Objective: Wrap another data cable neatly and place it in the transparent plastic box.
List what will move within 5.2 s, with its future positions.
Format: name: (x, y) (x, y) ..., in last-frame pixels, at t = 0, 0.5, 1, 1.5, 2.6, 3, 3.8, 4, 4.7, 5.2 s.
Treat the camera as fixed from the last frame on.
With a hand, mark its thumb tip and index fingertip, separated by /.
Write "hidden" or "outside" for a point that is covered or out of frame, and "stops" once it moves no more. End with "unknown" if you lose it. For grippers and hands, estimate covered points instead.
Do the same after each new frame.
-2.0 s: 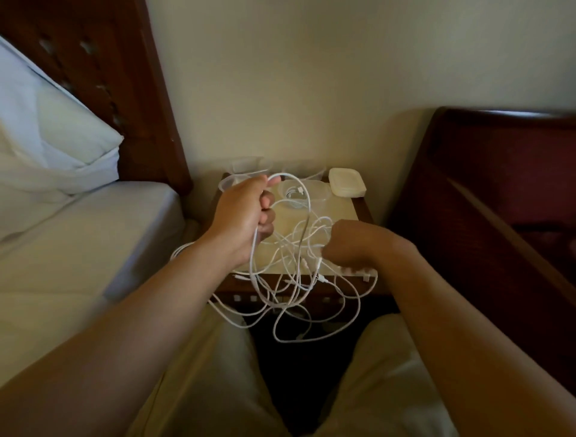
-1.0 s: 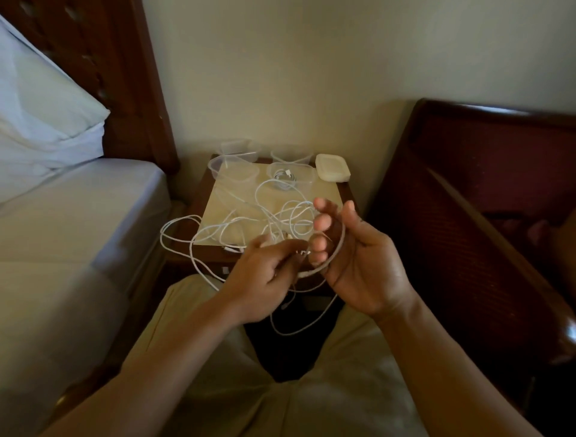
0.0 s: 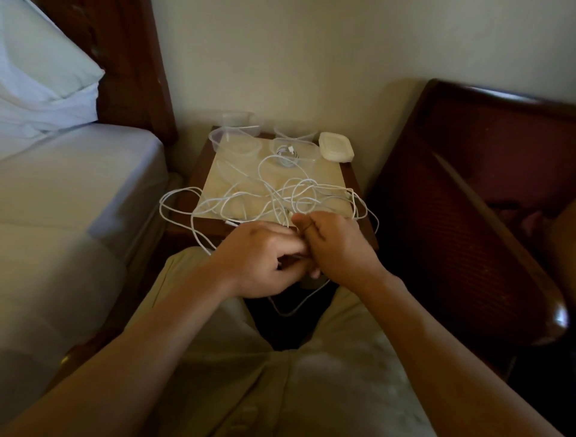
white data cable: (304, 284) (297, 269) (293, 272) (315, 253) (299, 268) (323, 239) (299, 259) (299, 262) (295, 263) (338, 225)
left hand: (312, 261)/(305, 267) (295, 217)/(305, 229) (295, 219)/(303, 227) (302, 233)/(319, 227) (300, 216)/(300, 221) (311, 255)/(331, 254) (301, 219)/(309, 228) (299, 222)/(308, 229) (292, 214)/(300, 238) (304, 229)/(322, 245)
right hand: (298, 214)/(306, 242) (310, 215)/(307, 237) (306, 219)/(292, 233) (340, 198)/(335, 213) (313, 214)/(313, 238) (345, 189)/(320, 208) (317, 209)/(306, 238) (319, 213)/(311, 238) (316, 216)/(292, 235) (360, 185)/(339, 193)

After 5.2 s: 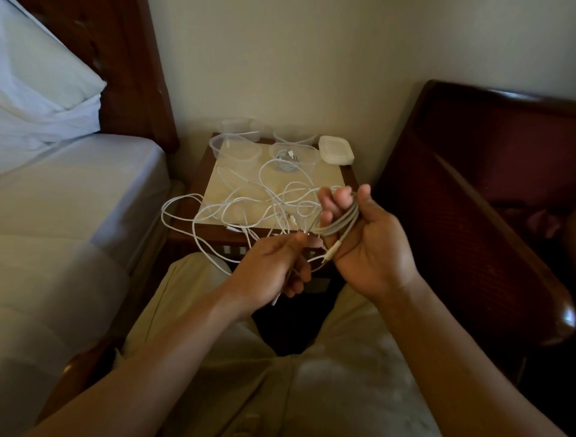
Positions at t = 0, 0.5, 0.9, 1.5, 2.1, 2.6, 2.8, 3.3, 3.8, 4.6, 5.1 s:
white data cable: (337, 227) (327, 244) (298, 257) (315, 226) (315, 270) (317, 232) (341, 234) (315, 285) (300, 270) (304, 257) (307, 288)
left hand: (303, 232)/(322, 248) (299, 239)/(301, 263) (306, 260)/(306, 263) (313, 224)/(324, 222) (299, 245)/(297, 246) (303, 242)/(316, 257) (318, 262)/(329, 269) (304, 262)/(306, 263) (291, 248)/(308, 246) (305, 275)/(306, 275) (315, 267)/(311, 267)
right hand: (358, 187)/(337, 195) (345, 193)/(321, 204) (307, 251)/(312, 267) (341, 178)/(318, 190) (304, 235)/(298, 272) (349, 193)/(334, 209) (357, 193)/(332, 205) (305, 245)/(305, 286) (319, 232)/(305, 253) (308, 228)/(305, 261) (299, 246)/(279, 265)

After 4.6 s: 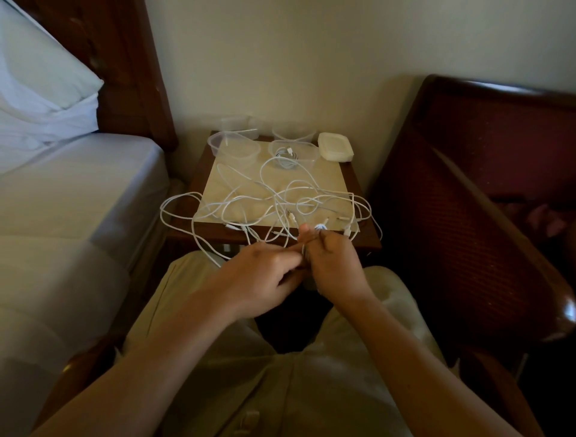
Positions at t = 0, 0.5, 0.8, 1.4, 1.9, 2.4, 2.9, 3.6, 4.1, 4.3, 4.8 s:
white data cable: (303, 254) (306, 285) (303, 283) (288, 276) (288, 273) (285, 269) (286, 269) (290, 270) (293, 273) (288, 271) (287, 267)
left hand: (305, 272)/(305, 272) (314, 264)/(310, 264) (305, 249)/(298, 256) (280, 230)/(279, 242) (286, 233)/(279, 239) (279, 225)/(272, 233) (278, 225)/(276, 235) (282, 225)/(280, 235) (294, 236)/(290, 241) (284, 225)/(281, 234) (281, 218)/(279, 234)
right hand: (307, 225)/(304, 258) (298, 243)/(278, 262) (292, 256)/(274, 268) (303, 259)/(283, 258) (311, 239)/(301, 235) (284, 270)/(297, 252) (281, 261)/(288, 261) (286, 275)/(285, 249) (291, 267)/(289, 262) (286, 265)/(284, 263) (310, 261)/(284, 257)

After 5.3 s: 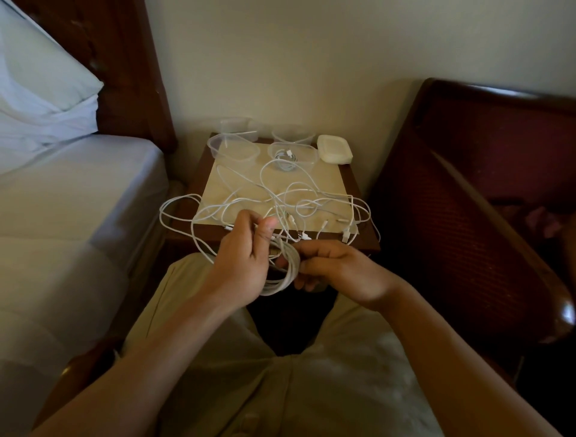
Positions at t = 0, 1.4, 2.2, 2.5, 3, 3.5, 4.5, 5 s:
white data cable: (282, 267) (297, 274) (297, 279) (302, 274) (301, 260) (307, 263) (296, 271) (290, 267)
left hand: (272, 217)/(269, 231) (296, 230)/(289, 237) (300, 248)/(299, 238) (290, 243)/(290, 243) (278, 224)/(292, 233) (288, 255)/(297, 247) (299, 251)/(304, 249) (286, 250)/(286, 237)
right hand: (299, 265)/(280, 266) (312, 275)/(294, 274) (306, 251)/(291, 259) (302, 251)/(289, 239) (309, 233)/(292, 229) (315, 237)/(299, 236) (302, 252)/(296, 257) (300, 248)/(287, 251)

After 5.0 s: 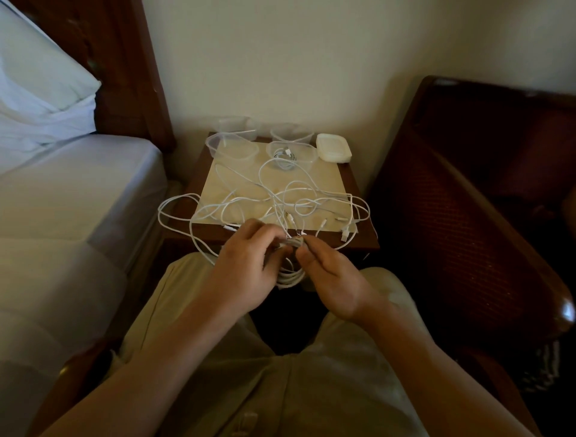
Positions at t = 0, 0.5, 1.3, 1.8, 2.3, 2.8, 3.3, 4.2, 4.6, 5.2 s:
white data cable: (289, 266) (291, 270) (286, 264) (290, 264) (303, 274) (312, 276) (300, 272) (301, 266) (306, 278) (304, 243)
left hand: (285, 249)/(284, 235) (274, 259)/(282, 246) (271, 248)/(277, 245) (262, 274)/(277, 249) (295, 243)/(298, 233) (290, 260)/(292, 278) (288, 253)/(282, 252) (298, 243)/(278, 254) (298, 255)/(279, 266) (298, 223)/(284, 231)
right hand: (298, 246)/(286, 250) (294, 252)/(290, 254) (295, 247)/(298, 271) (295, 239)/(299, 255) (303, 244)/(303, 244) (312, 265)/(310, 269) (304, 250)/(299, 263) (325, 268)/(306, 254) (337, 275)/(315, 271) (314, 241)/(309, 244)

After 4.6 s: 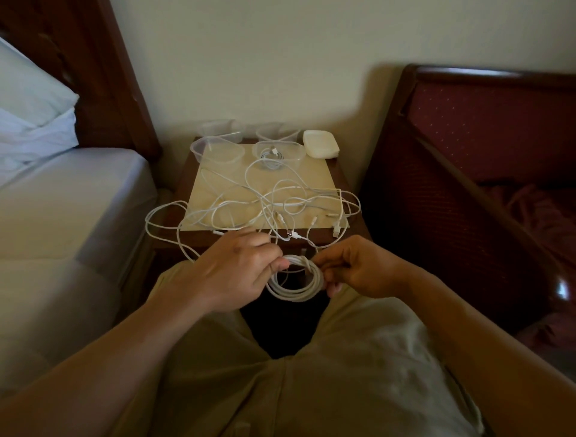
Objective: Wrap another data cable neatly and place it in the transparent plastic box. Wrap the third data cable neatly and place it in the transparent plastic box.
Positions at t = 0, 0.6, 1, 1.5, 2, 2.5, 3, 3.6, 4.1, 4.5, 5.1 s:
white data cable: (295, 278) (290, 242) (296, 210) (295, 174) (293, 130) (282, 141) stops
white data cable with yellow USB tip: (296, 196) (296, 196) (296, 196) (296, 196) (296, 196) (296, 196) (296, 196) (296, 196) (329, 189) (323, 148) (315, 144)
left hand: (284, 256)/(267, 268) (284, 223)/(271, 233) (284, 197)/(290, 209) (293, 171)/(282, 184) (290, 128)/(285, 133) (266, 149)/(262, 145) (265, 151)/(264, 147) (276, 135)/(280, 138) (309, 201)/(313, 196) (291, 171)/(296, 146) (299, 82)/(298, 91)
right hand: (327, 273)/(305, 270) (302, 240)/(297, 244) (311, 214)/(302, 206) (308, 182)/(301, 176) (304, 139)/(301, 138) (287, 140)/(285, 143) (288, 148)/(292, 146) (317, 151)/(311, 148) (344, 187)/(345, 197) (345, 134)/(339, 138) (323, 138)/(318, 138)

